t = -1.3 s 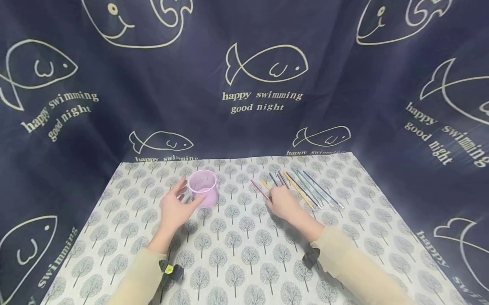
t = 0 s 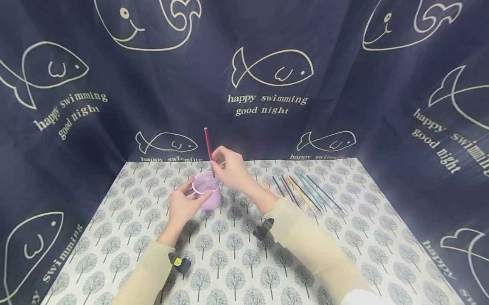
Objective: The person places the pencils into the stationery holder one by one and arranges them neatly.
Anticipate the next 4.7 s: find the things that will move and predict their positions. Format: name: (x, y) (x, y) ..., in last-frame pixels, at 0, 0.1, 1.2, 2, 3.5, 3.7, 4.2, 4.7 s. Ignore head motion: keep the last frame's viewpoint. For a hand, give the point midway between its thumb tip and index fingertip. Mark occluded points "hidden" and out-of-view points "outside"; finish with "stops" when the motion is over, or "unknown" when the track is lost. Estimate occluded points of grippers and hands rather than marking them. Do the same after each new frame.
red pencil: (209, 152) (206, 155) (198, 175) stops
yellow pencil: (269, 189) (269, 189) (269, 189) hidden (280, 202) (279, 202) (280, 195) (250, 152)
right hand: (216, 161) (211, 164) (205, 181) (217, 167) (277, 196) (279, 197) (279, 187) (253, 152)

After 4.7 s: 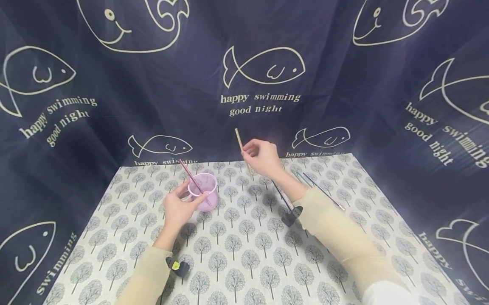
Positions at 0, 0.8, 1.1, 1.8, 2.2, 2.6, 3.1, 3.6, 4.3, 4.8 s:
yellow pencil: (244, 152) (206, 159) (202, 168) (196, 177) stops
right hand: (247, 151) (210, 157) (205, 166) (200, 175) (202, 171) (210, 158) (233, 141) (268, 154) (280, 181) (281, 187)

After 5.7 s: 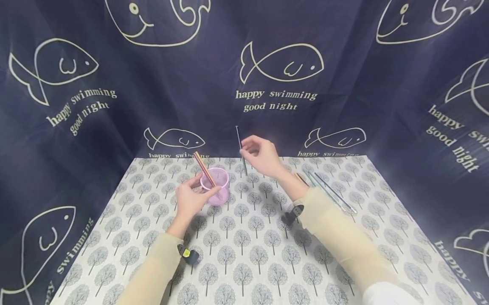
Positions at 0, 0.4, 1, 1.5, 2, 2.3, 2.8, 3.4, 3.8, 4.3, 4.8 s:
dark blue pencil: (242, 151) (221, 151) (210, 160) (211, 169) (211, 171) stops
red pencil: (306, 190) (306, 190) (306, 190) (306, 190) (306, 190) (306, 190) (306, 190) (306, 190) (303, 196) (296, 186) (264, 157)
right hand: (246, 148) (227, 148) (216, 156) (215, 167) (214, 167) (217, 165) (260, 155) (300, 178) (302, 193) (297, 183) (267, 157)

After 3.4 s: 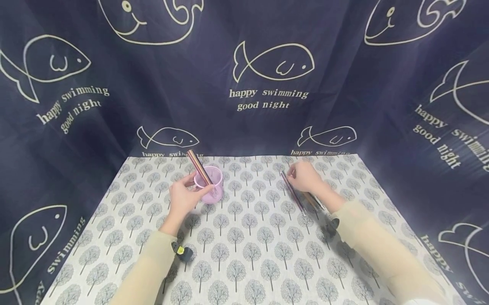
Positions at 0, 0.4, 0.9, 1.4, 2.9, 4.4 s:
red pencil: (293, 192) (292, 190) (286, 181) (254, 153) (211, 155) (205, 170)
right hand: (293, 176) (294, 190) (290, 181) (260, 155) (214, 158) (220, 156)

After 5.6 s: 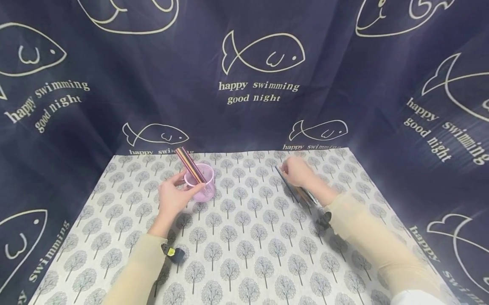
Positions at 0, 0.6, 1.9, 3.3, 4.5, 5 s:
dark blue pencil: (288, 185) (286, 182) (220, 133) (198, 164) stops
right hand: (287, 171) (291, 180) (225, 134) (202, 164) (282, 160) (294, 178)

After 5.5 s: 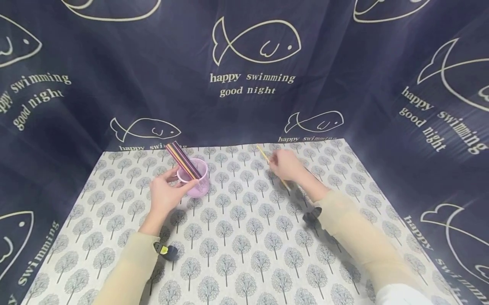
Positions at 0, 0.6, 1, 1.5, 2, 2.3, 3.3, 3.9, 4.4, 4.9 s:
yellow pencil: (274, 168) (206, 133) (189, 144) (187, 156) (186, 162) stops
right hand: (275, 163) (212, 133) (194, 142) (191, 155) (192, 165) (191, 164) (264, 136) (295, 154) (294, 171) (294, 171)

